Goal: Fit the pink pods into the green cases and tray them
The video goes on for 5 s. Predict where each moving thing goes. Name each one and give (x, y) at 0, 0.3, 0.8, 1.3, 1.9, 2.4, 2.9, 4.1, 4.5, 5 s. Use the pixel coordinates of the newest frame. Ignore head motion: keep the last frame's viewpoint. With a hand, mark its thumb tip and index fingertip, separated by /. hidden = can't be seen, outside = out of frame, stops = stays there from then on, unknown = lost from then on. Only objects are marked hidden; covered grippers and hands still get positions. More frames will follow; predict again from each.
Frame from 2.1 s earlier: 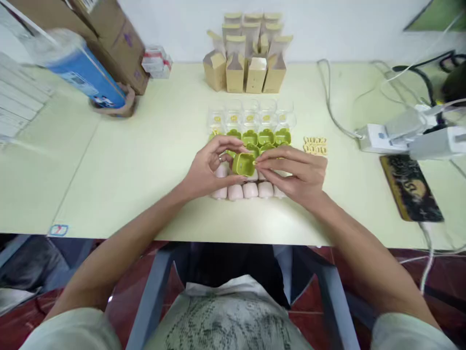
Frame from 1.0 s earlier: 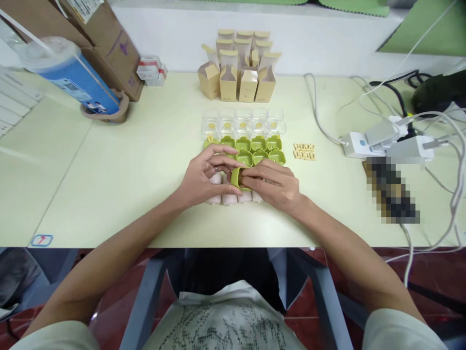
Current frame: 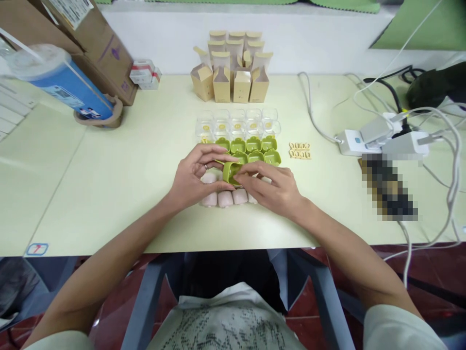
green plastic case: (232, 173) (232, 177) (235, 181) (234, 179) (233, 177) (234, 177) (237, 180) (241, 175) (231, 160) (234, 165)
left hand: (236, 198)/(226, 155) (238, 200)/(227, 155) (240, 204)/(230, 161) (238, 203)/(228, 158) (236, 202)/(224, 157) (239, 201)/(225, 159) (243, 208)/(232, 165) (250, 197)/(242, 178) (224, 170)/(222, 162) (229, 174)/(228, 167)
right hand: (242, 178)/(237, 181) (238, 183)/(237, 189) (240, 186)/(238, 189) (237, 182)/(234, 188) (241, 179)/(236, 174) (241, 176)/(238, 178) (245, 172)/(237, 175) (243, 176)/(240, 178) (249, 169)/(243, 167) (249, 175)/(239, 170)

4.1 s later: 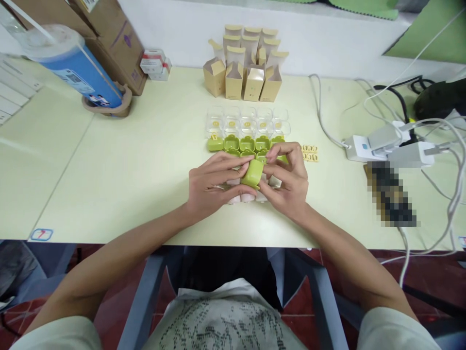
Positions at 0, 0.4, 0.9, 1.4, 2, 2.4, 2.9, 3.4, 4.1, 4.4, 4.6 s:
green plastic case: (253, 173) (244, 157) (246, 163) (248, 169) (248, 171) (248, 175) (245, 171) (245, 171) (247, 170) (244, 169) (246, 173)
small yellow loop: hidden (260, 163) (258, 167) hidden hidden hidden hidden hidden (253, 174) (251, 174) (249, 172)
left hand: (261, 195)/(255, 176) (239, 166)/(234, 158) (242, 171)/(238, 164) (249, 186)/(243, 157) (254, 196)/(244, 164) (253, 200)/(244, 166) (250, 204)/(242, 164) (251, 201)/(241, 163) (249, 198)/(243, 164) (247, 193)/(238, 162) (247, 200)/(241, 166)
right hand: (255, 174)/(251, 175) (263, 167)/(258, 164) (261, 173)/(255, 168) (253, 170)/(255, 171) (250, 172)/(245, 178) (250, 176)/(249, 179) (251, 173)/(246, 176) (252, 173)/(246, 173) (246, 182)/(247, 174) (248, 179)/(247, 178) (250, 177)/(247, 182)

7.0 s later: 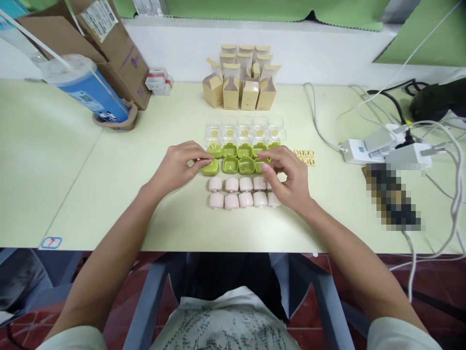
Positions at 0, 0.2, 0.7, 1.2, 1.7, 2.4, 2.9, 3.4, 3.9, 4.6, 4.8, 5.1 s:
green plastic case: (229, 151) (229, 151) (229, 151) (229, 151) (229, 151) (230, 152) (197, 162) (190, 180) (200, 174) (255, 130) (261, 146) (266, 154)
green plastic case: (230, 165) (230, 165) (230, 165) (230, 165) (230, 165) (229, 167) (193, 179) (190, 197) (192, 180) stops
small yellow loop: hidden hidden hidden hidden hidden (298, 150) (297, 152) (297, 153) (303, 137) (289, 141) (282, 152) (273, 156)
left hand: (214, 162)/(214, 163) (215, 161)/(216, 161) (219, 160)/(218, 159) (217, 161)/(215, 152) (215, 158)/(216, 153) (226, 154)/(234, 155) (191, 162)/(193, 170) (187, 185)/(191, 189) (204, 161)/(204, 160) (260, 150)/(271, 119) (265, 159)/(273, 138) (265, 167)/(276, 152)
right hand: (263, 166)/(255, 160) (264, 166)/(255, 160) (265, 165)/(254, 161) (265, 165)/(253, 161) (316, 136)/(308, 133) (301, 146)/(293, 145) (298, 148)/(293, 145) (297, 151)/(297, 152) (302, 132)/(303, 135) (284, 141)/(287, 139) (275, 151)/(276, 151) (274, 154)/(270, 154)

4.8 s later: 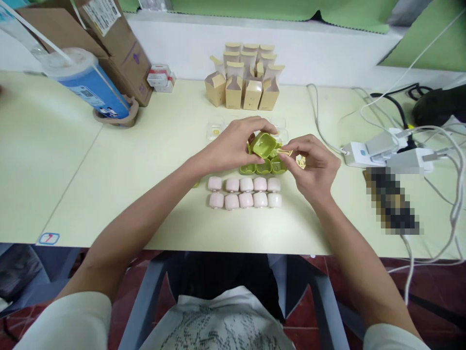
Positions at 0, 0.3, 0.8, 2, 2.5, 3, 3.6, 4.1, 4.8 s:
green plastic case: (264, 146) (269, 153) (268, 156) (266, 153) (265, 159) (269, 149) (288, 157) (287, 153) (269, 136)
small yellow loop: (285, 153) (276, 157) (273, 158) (270, 156) (269, 162) (270, 150) (277, 155) (277, 148) (262, 128)
left hand: (266, 159)/(276, 138) (266, 167)/(278, 153) (272, 166)/(277, 155) (269, 162)/(272, 151) (267, 168)/(268, 161) (277, 169)/(280, 146) (287, 151)/(268, 165) (279, 145)/(272, 156) (274, 127)/(255, 134)
right hand: (278, 151)/(278, 151) (276, 155)/(271, 154) (272, 156)/(265, 155) (269, 159)/(267, 152) (267, 163)/(265, 160) (277, 155)/(287, 137) (282, 158)/(284, 147) (280, 158)/(281, 146) (282, 155)/(285, 133)

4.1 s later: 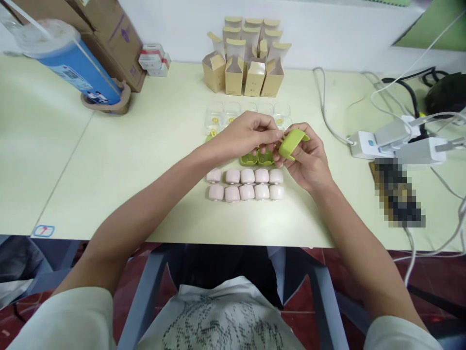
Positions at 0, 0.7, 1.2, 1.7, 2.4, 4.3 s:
green plastic case: (292, 143) (273, 122) (231, 139) stops
green plastic case: (191, 167) (191, 167) (191, 167) (191, 167) (191, 167) (213, 102)
small yellow loop: (282, 137) (266, 113) (231, 131) stops
left hand: (284, 135)/(276, 146) (280, 113)/(258, 121) (236, 130)/(228, 133) (236, 134)/(224, 137) (200, 145)/(192, 142) (207, 124)/(205, 104)
right hand: (284, 148)/(285, 136) (287, 145)/(290, 121) (279, 146)/(281, 136) (275, 148)/(278, 143) (274, 153)/(263, 157) (291, 146)/(304, 137)

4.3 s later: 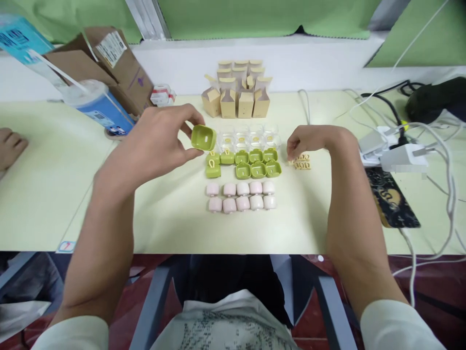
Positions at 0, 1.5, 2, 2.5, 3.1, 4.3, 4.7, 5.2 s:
green plastic case: (203, 138) (229, 131) (226, 133) (219, 137) (226, 138) (222, 131) (222, 134) (222, 138)
small yellow loop: (291, 160) (228, 132) hidden hidden (231, 140) (226, 133) hidden hidden
left hand: (203, 149)/(202, 133) (229, 146)/(235, 130) (229, 149)/(231, 134) (229, 153)/(234, 136) (234, 155)/(237, 137) (228, 151)/(231, 127) (230, 152)/(231, 130) (231, 152)/(231, 134)
right hand: (283, 158)/(294, 149) (220, 141)/(231, 147) (224, 136)/(226, 147) (223, 132)/(221, 149) (235, 137)/(237, 151) (226, 132)/(228, 142) (229, 131)/(232, 144) (218, 142)/(230, 152)

